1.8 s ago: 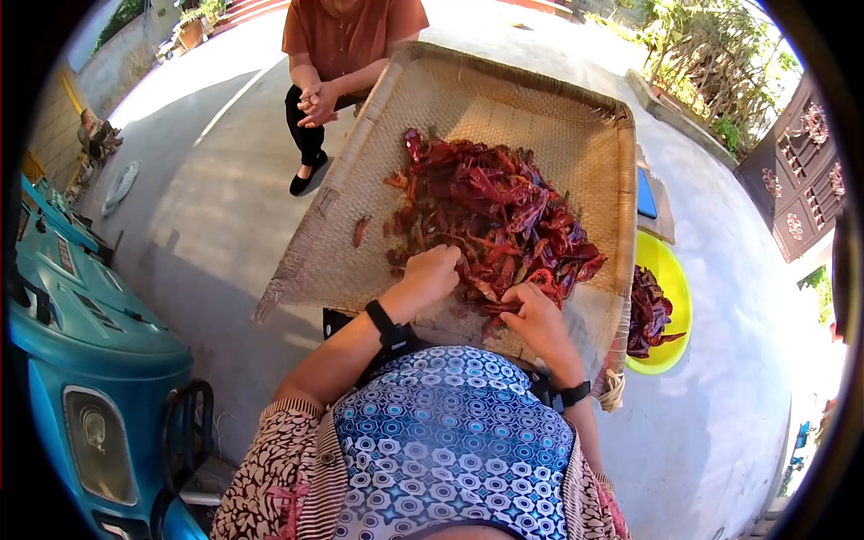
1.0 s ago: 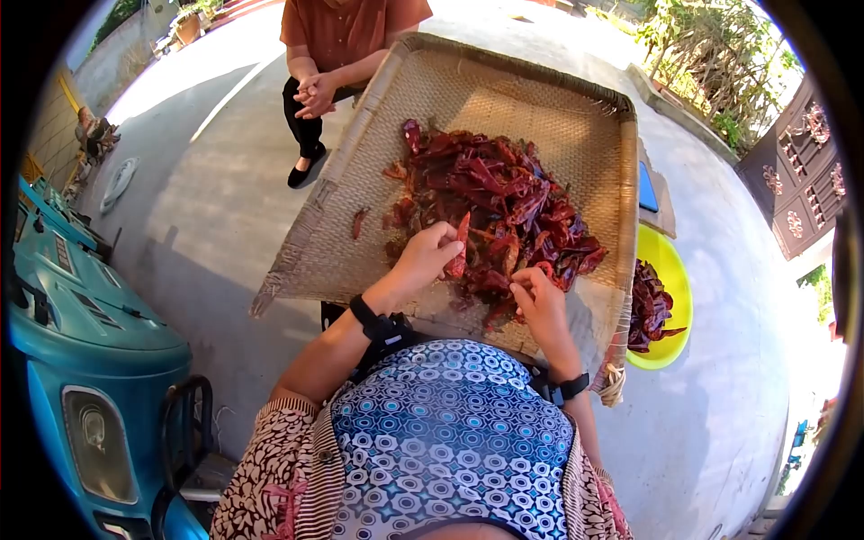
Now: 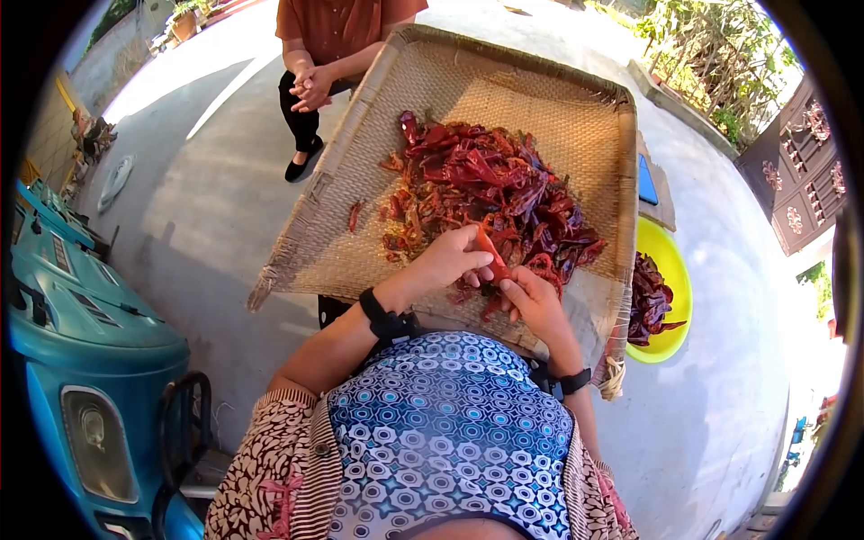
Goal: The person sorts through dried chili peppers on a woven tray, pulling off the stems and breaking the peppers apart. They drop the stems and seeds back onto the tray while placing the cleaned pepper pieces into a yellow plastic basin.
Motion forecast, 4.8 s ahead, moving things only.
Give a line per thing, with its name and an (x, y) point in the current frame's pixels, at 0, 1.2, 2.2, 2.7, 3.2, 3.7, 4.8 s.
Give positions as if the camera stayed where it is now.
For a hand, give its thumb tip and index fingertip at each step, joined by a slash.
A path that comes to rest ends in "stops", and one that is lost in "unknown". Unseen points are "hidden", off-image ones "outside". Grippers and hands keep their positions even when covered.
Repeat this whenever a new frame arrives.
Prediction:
dark red dried chili pepper: hidden hidden hidden (480, 238) (511, 232) (588, 250) hidden
left hand: (490, 256)/(490, 251) (477, 249)/(475, 239) (475, 255)/(476, 252) (467, 252)/(473, 230) (463, 258)/(473, 245) (474, 287)/(477, 274) (469, 269)/(475, 262)
right hand: (505, 282)/(502, 289) (632, 276)/(619, 264) (522, 220)/(513, 203) (521, 240)/(519, 229) (535, 235)/(532, 224) (606, 252)/(596, 246) (542, 266)/(555, 260)

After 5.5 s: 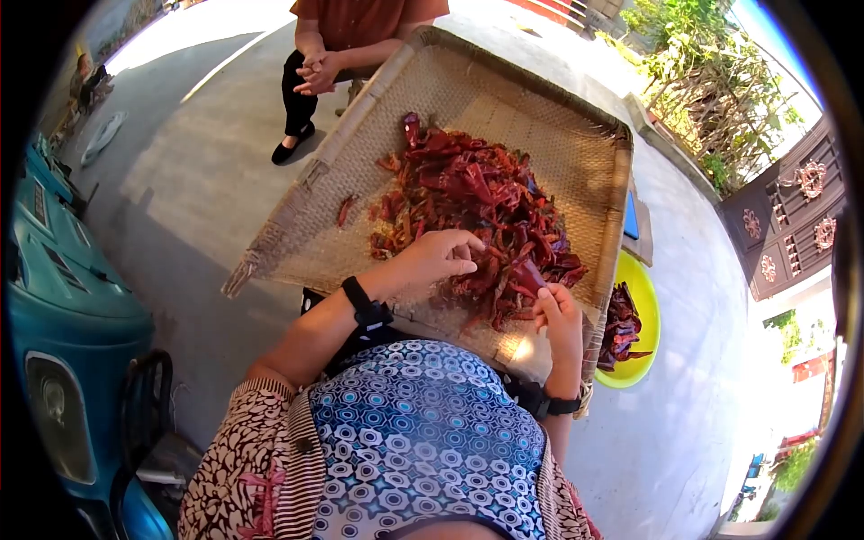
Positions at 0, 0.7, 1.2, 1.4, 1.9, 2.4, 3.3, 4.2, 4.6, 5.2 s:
dark red dried chili pepper: hidden (554, 253) (633, 286) hidden hidden hidden hidden hidden hidden hidden
thin orange dried chili pepper: hidden (500, 247) (495, 266) (502, 273) (512, 273) hidden hidden hidden hidden hidden
left hand: (471, 267)/(480, 249) (482, 243)/(477, 241) (487, 262)/(478, 269) (490, 267)/(481, 271) (472, 237)/(475, 241) (500, 274)/(506, 266) (497, 276)/(518, 266) (472, 321)/(501, 295) (446, 258)/(462, 246) (483, 331)/(498, 311)
right hand: (543, 290)/(537, 294) (549, 259)/(558, 255) (618, 291)/(605, 282) (529, 277)/(523, 274) (526, 286)/(523, 288) (548, 283)/(541, 282) (525, 291)/(522, 292) (545, 297)/(562, 289) (577, 293)/(577, 295) (559, 286)/(572, 273)

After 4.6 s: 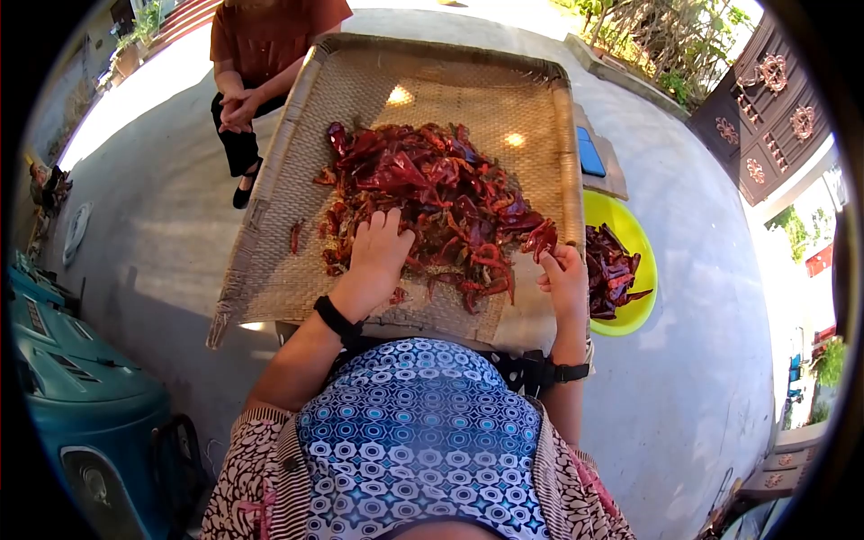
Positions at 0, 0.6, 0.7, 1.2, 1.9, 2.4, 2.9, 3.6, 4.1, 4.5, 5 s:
dark red dried chili pepper: hidden hidden (534, 237) (577, 241) hidden hidden hidden hidden hidden hidden hidden
dark red dried chili pepper: hidden hidden hidden hidden hidden (466, 234) (475, 273) hidden hidden hidden hidden
dark red dried chili pepper: hidden hidden hidden hidden hidden hidden hidden hidden (450, 263) (623, 222) hidden
dark red dried chili pepper: hidden hidden hidden hidden hidden hidden hidden hidden hidden (516, 219) (520, 239)
left hand: (395, 255)/(407, 238) (455, 316)/(466, 292) (440, 310)/(445, 292) (446, 263)/(441, 257) (445, 266)/(447, 256) (453, 256)/(453, 252) (459, 271)/(457, 261) (443, 293)/(450, 272) (441, 257)/(446, 247) (444, 292)/(450, 274) (442, 306)/(448, 282)
right hand: (543, 252)/(546, 253) (525, 248)/(535, 231) (527, 243)/(538, 235) (583, 243)/(588, 230) (478, 271)/(476, 273) (568, 251)/(550, 245) (478, 277)/(480, 273) (463, 237)/(470, 232) (455, 275)/(461, 269) (560, 225)/(563, 213) (532, 246)/(532, 232)

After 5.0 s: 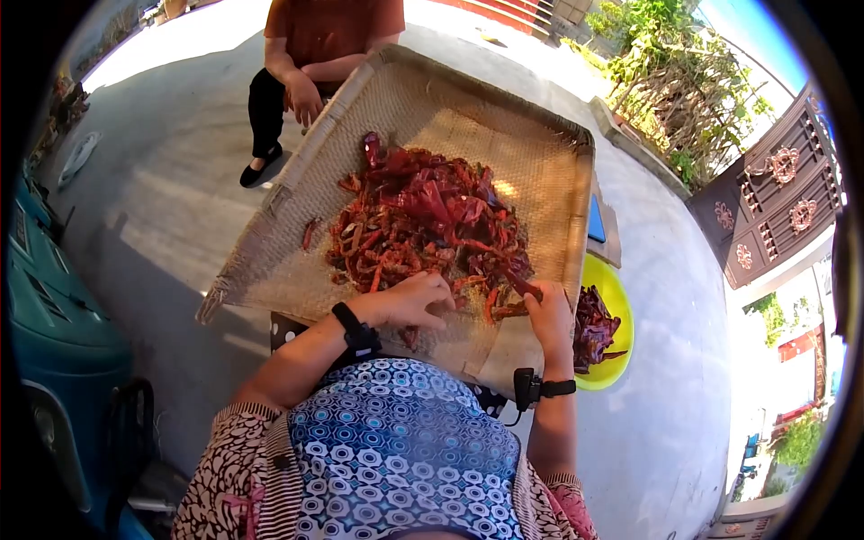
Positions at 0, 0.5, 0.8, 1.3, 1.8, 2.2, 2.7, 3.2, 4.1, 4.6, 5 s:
dark red dried chili pepper: (524, 286) (633, 288) hidden hidden hidden hidden hidden hidden hidden hidden hidden
dark red dried chili pepper: hidden hidden (510, 267) (586, 280) hidden hidden hidden hidden hidden hidden hidden
dark red dried chili pepper: hidden hidden hidden hidden (455, 277) (561, 283) hidden hidden hidden hidden hidden
dark red dried chili pepper: hidden hidden hidden hidden hidden (448, 286) (469, 301) hidden hidden hidden hidden
dark red dried chili pepper: hidden hidden hidden hidden hidden hidden hidden (451, 208) (489, 288) hidden hidden
left hand: (440, 333)/(450, 312) (437, 322)/(447, 311) (451, 297)/(453, 287) (417, 218)/(428, 189) (438, 282)/(442, 262) (435, 293)/(437, 281) (444, 291)/(442, 281) (435, 230)/(442, 221) (451, 255)/(460, 244) (450, 254)/(456, 246) (444, 291)/(445, 281)
right hand: (531, 295)/(534, 282) (534, 285)/(542, 269) (507, 277)/(512, 256) (604, 293)/(589, 281) (467, 281)/(469, 265) (575, 293)/(564, 291) (495, 300)/(490, 298) (540, 303)/(533, 295) (494, 302)/(488, 307) (509, 298)/(507, 290) (488, 304)/(481, 309)

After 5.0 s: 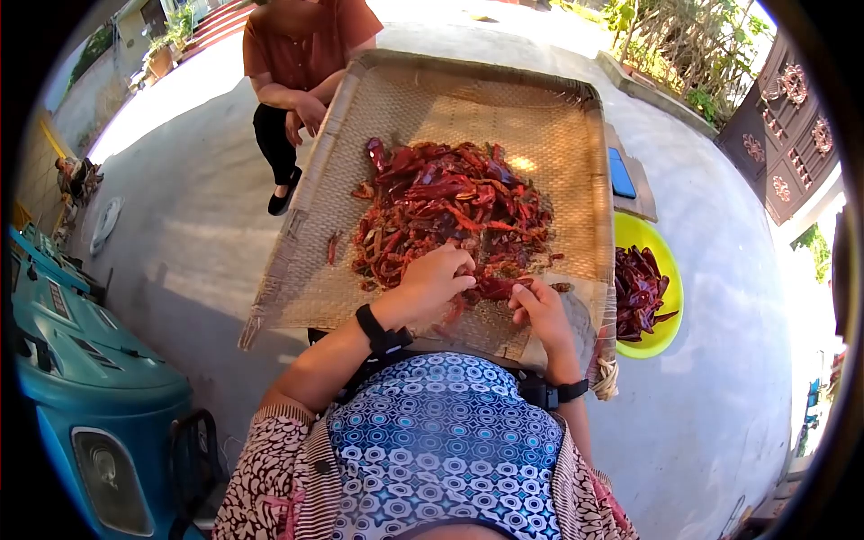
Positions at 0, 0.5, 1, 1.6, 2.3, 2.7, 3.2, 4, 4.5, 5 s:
red dried chili pepper: hidden hidden hidden hidden hidden hidden hidden (396, 180) (459, 254) (548, 249)
left hand: (468, 279)/(468, 270) (438, 237)/(442, 229) (463, 277)/(461, 262) (431, 228)/(423, 214) (452, 245)/(459, 247) (446, 243)/(456, 241) (450, 258)/(457, 255) (403, 214)/(405, 200) (434, 250)/(438, 243) (411, 251)/(416, 239)
right hand: (517, 285)/(511, 291) (569, 273)/(561, 265) (526, 272)/(517, 275) (565, 274)/(559, 264) (476, 267)/(474, 262) (499, 259)/(501, 252) (563, 252)/(550, 252) (634, 263)/(619, 252) (484, 271)/(487, 256) (551, 259)/(545, 255)

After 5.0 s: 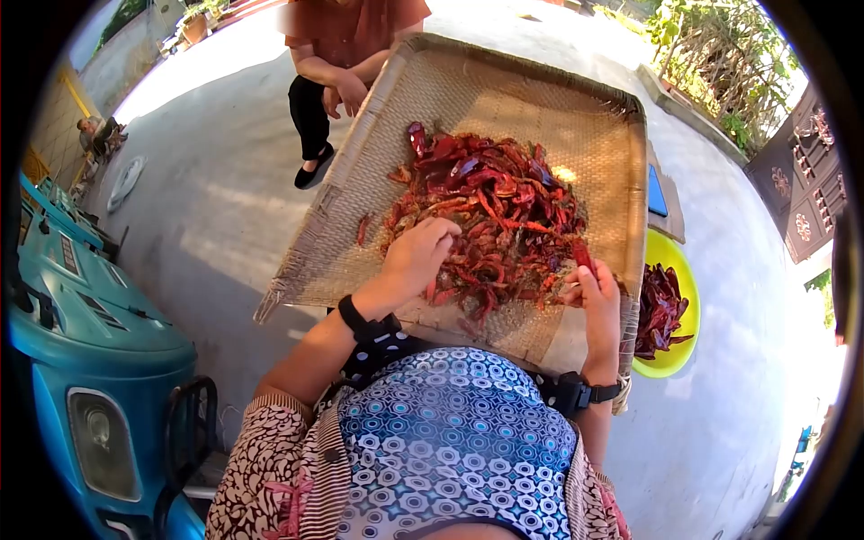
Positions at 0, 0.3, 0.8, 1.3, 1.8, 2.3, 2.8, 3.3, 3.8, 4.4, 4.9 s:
dark red dried chili pepper: hidden hidden (439, 168) (459, 214) (592, 239) hidden hidden hidden hidden hidden hidden
dark red dried chili pepper: hidden hidden hidden hidden (463, 191) (513, 255) (601, 247) hidden hidden hidden hidden
dark red dried chili pepper: hidden hidden hidden hidden hidden hidden (473, 175) (493, 192) (506, 261) hidden hidden
dark red dried chili pepper: hidden hidden hidden hidden hidden hidden hidden hidden hidden (451, 182) (495, 260)
left hand: (447, 241)/(454, 230) (400, 228)/(398, 211) (430, 182)/(430, 163) (445, 220)/(445, 214) (452, 201)/(455, 184) (505, 248)/(503, 240) (470, 194)/(459, 169) (474, 211)/(469, 195) (490, 263)/(494, 257) (438, 192)/(444, 181) (481, 247)/(487, 242)
right hand: (585, 267)/(578, 262) (650, 281)/(636, 268) (548, 270)/(541, 264) (524, 261)/(521, 254) (605, 256)/(593, 252) (535, 265)/(537, 248) (615, 261)/(601, 261) (577, 265)/(568, 259) (516, 265)/(517, 254) (643, 281)/(627, 268) (526, 269)/(524, 261)

